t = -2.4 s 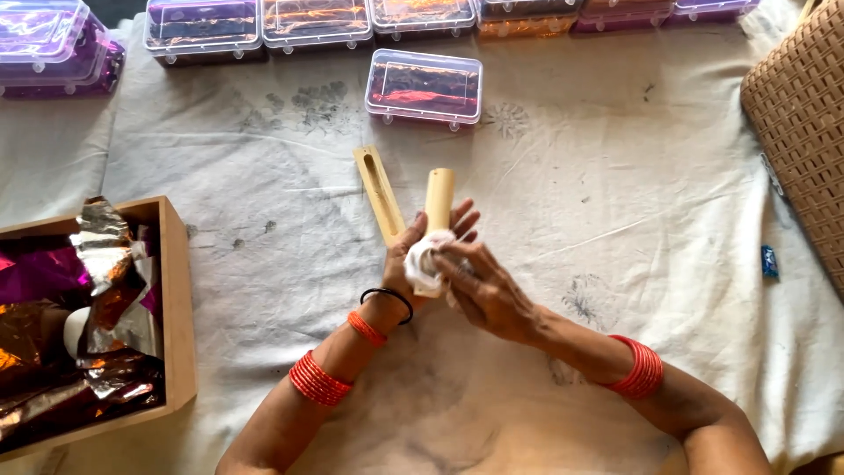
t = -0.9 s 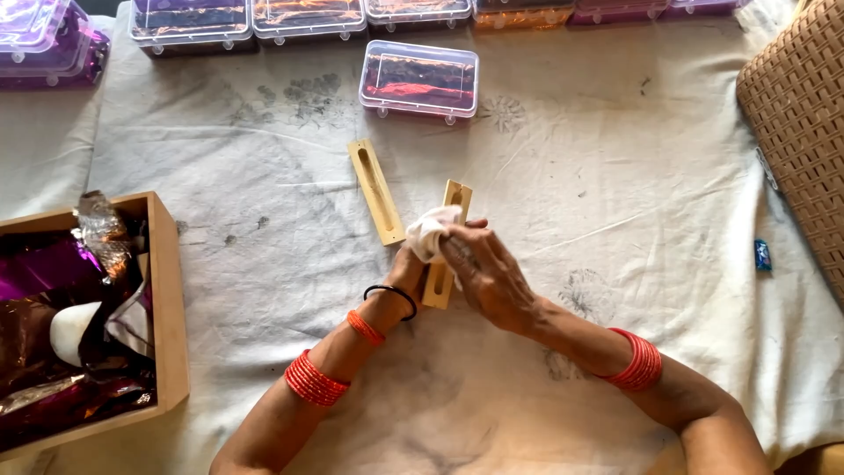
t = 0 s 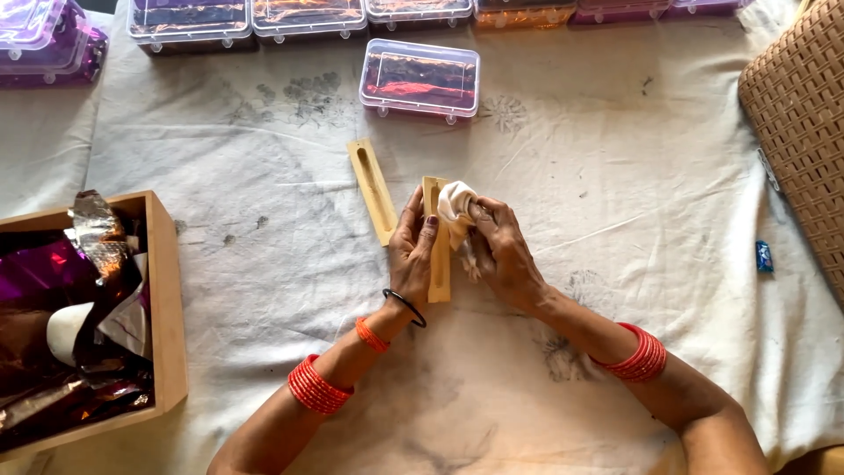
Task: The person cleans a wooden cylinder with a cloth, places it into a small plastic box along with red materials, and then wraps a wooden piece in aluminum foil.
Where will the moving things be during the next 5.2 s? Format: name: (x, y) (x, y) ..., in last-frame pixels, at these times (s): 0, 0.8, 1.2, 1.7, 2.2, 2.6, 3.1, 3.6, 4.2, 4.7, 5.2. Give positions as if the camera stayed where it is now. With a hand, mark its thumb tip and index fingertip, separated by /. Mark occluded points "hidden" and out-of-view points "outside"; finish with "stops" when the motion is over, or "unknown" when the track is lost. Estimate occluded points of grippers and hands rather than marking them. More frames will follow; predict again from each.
slotted wooden incense holder: (437, 239) (388, 212) (389, 218) (389, 218) (374, 203) (389, 205) (399, 208) (417, 249) (419, 237) stops
slotted wooden incense holder: (373, 193) (373, 193) (373, 193) (373, 193) (373, 193) (337, 198) (354, 191) (405, 224) (403, 212) stops
white cloth: (456, 207) (496, 173) (481, 189) (492, 159) (460, 179) (462, 184) (565, 141) (598, 189) stops
copper and silver foil sheet: (29, 343) (29, 343) (29, 343) (29, 343) (29, 343) (29, 343) (29, 343) (29, 343) (29, 343) (29, 343) (18, 327)
left hand: (435, 218)/(426, 186) (445, 236)/(437, 206) (490, 287)/(497, 240) (460, 255)/(443, 220) (434, 225)/(412, 205) (433, 235)/(410, 184) (408, 211)/(374, 178) (407, 236)/(392, 202) (193, 201)/(165, 176) outside outside
right hand: (471, 231)/(467, 199) (501, 203)/(521, 166) (495, 210)/(497, 184) (509, 196)/(536, 160) (474, 216)/(467, 194) (469, 210)/(481, 175) (551, 179)/(556, 150) (490, 221)/(498, 192) (475, 223)/(475, 194) (475, 236)/(469, 208) (472, 232)/(463, 217)

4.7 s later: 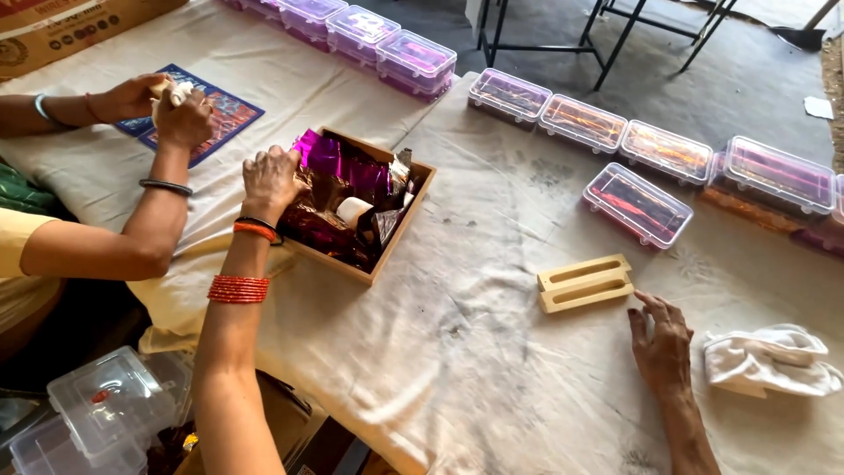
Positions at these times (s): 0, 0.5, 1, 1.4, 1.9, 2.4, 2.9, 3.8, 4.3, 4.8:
slotted wooden incense holder: (587, 293) (587, 293) (587, 293) (587, 293) (587, 293) (587, 293) (586, 276) (764, 377) stops
slotted wooden incense holder: (583, 272) (583, 272) (583, 272) (583, 272) (583, 272) (583, 272) (583, 272) (773, 369) stops
copper and silver foil sheet: (314, 195) (315, 191) (315, 207) (317, 193) (322, 159) (411, 222) (496, 282) (508, 312) (591, 397) (577, 413)
left hand: (298, 184)/(293, 158) (282, 159)/(285, 150) (303, 155)/(308, 147) (324, 143)/(324, 135) (314, 85)/(311, 85) unknown
right hand: (632, 313)/(640, 290) (630, 309)/(630, 295) (627, 311)/(625, 301) (628, 311)/(627, 300) (629, 311)/(626, 301) (632, 308)/(633, 294) (577, 317)/(597, 273) (672, 346)/(693, 334) (604, 357)/(591, 335) (620, 354)/(629, 339)

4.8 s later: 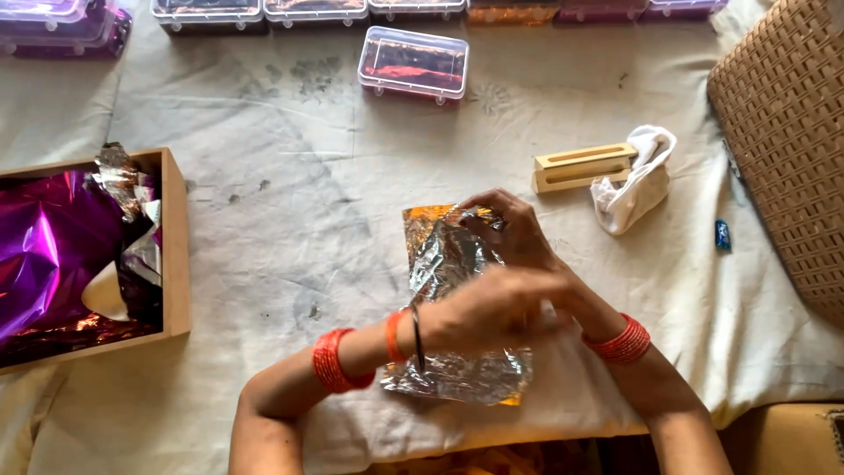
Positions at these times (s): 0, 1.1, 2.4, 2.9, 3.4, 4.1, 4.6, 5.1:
slotted wooden incense holder: (584, 174) (584, 174) (576, 174) (518, 159) (418, 174) (416, 184) (414, 192) (417, 202)
copper and silver foil sheet: (458, 303) (430, 223) (423, 268) (439, 268) (437, 261) stops
left hand: (554, 327)/(576, 306) (447, 255)/(428, 193) (462, 278)/(473, 219) (460, 277)/(473, 222) (462, 275)/(471, 222) (410, 234)/(396, 170) (396, 237)/(395, 168) (396, 240)/(394, 171)
right hand: (467, 224)/(467, 206) (447, 262)/(441, 198) (566, 189)/(559, 160) (528, 160)/(529, 137) (436, 179)/(424, 156) (427, 206)/(419, 176) (421, 218)/(411, 187) (601, 152)/(579, 127)

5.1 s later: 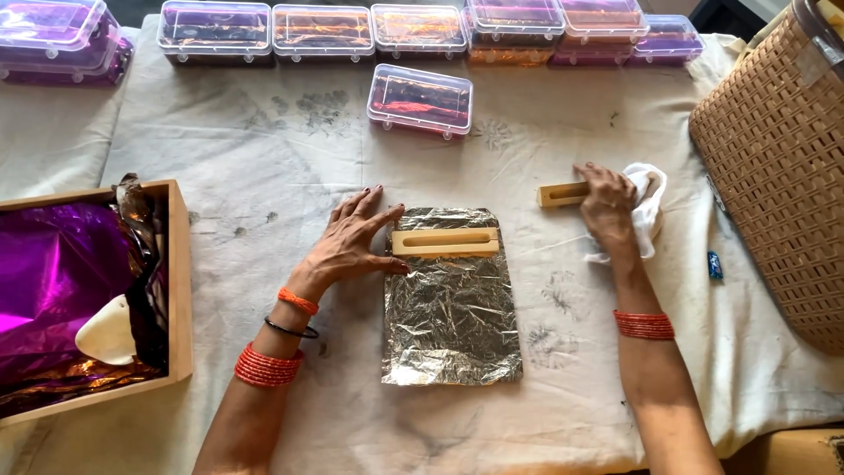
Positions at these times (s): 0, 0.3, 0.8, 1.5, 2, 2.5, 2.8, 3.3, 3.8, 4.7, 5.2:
slotted wooden incense holder: (580, 193) (580, 197) (468, 202) (451, 231) (452, 220) (448, 235) (447, 231) (448, 235) stops
copper and silver foil sheet: (451, 297) (451, 297) (451, 297) (451, 297) (451, 297) (451, 297) (451, 297) (444, 270) (445, 281) (444, 285) (459, 295)
left hand: (407, 277)/(403, 208) (407, 272)/(404, 206) (439, 233)/(452, 203) (414, 214)/(420, 215) (407, 222)/(417, 217) (420, 246)/(424, 223) (423, 245)/(425, 220) (423, 250)/(426, 226) (418, 262)/(420, 233) (413, 263)/(414, 231) (413, 261)/(412, 231)
right hand: (597, 191)/(575, 167) (596, 208)/(578, 184) (496, 212)/(497, 196) (480, 243)/(473, 220) (486, 235)/(473, 213) (478, 257)/(462, 218) (479, 249)/(465, 214) (486, 257)/(463, 221) (490, 260)/(468, 226) (490, 262)/(466, 221) (493, 249)/(468, 224)

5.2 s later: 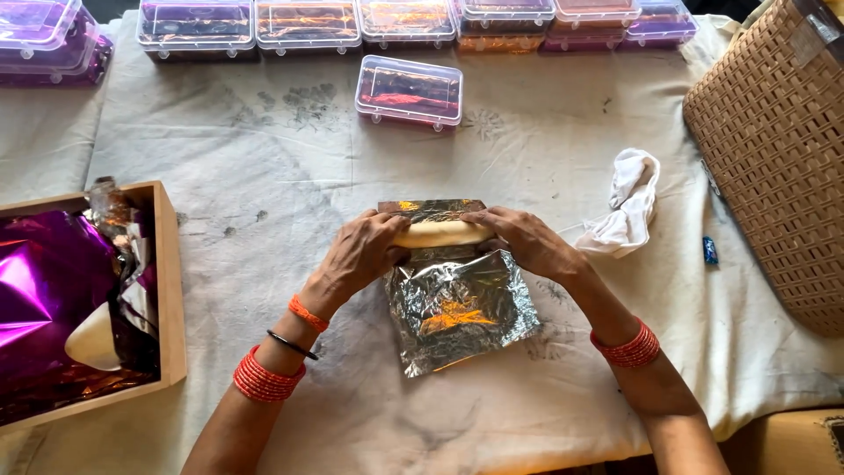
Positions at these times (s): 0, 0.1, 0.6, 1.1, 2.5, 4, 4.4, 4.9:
left hand: (407, 254)/(405, 223) (409, 256)/(405, 226) (410, 259)/(403, 234) (419, 266)/(407, 241) (407, 240)/(404, 214) (424, 239)/(416, 210) (416, 241)/(409, 219) (421, 236)/(412, 220)
right hand: (488, 239)/(462, 214) (487, 241)/(461, 216) (483, 250)/(462, 221) (488, 246)/(465, 221) (470, 228)/(452, 212) (467, 240)/(455, 225) stops

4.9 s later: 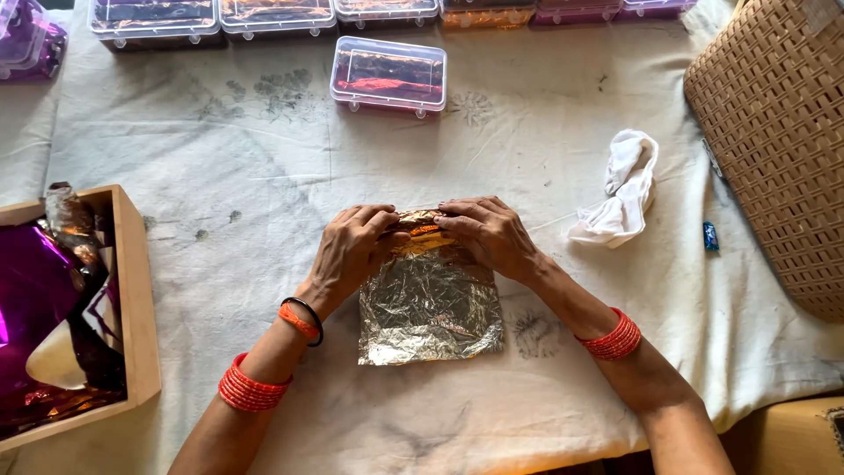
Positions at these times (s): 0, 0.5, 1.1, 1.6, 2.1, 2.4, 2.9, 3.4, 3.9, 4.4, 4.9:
left hand: (405, 235)/(395, 218) (405, 241)/(396, 216) (404, 238)/(397, 216) (403, 240)/(395, 217) (401, 228)/(399, 204) (394, 226)/(397, 206) (425, 210)/(419, 197) (421, 216)/(407, 206) (422, 222)/(413, 203) (419, 225)/(413, 203) (425, 235)/(416, 205)
right hand: (452, 235)/(439, 220) (449, 235)/(439, 219) (447, 235)/(437, 217) (447, 236)/(438, 217) (451, 230)/(440, 210) (461, 220)/(444, 210) (458, 223)/(444, 213) (427, 277)/(418, 246) (436, 307)/(415, 269) (455, 216)/(440, 190) (454, 233)/(439, 210)

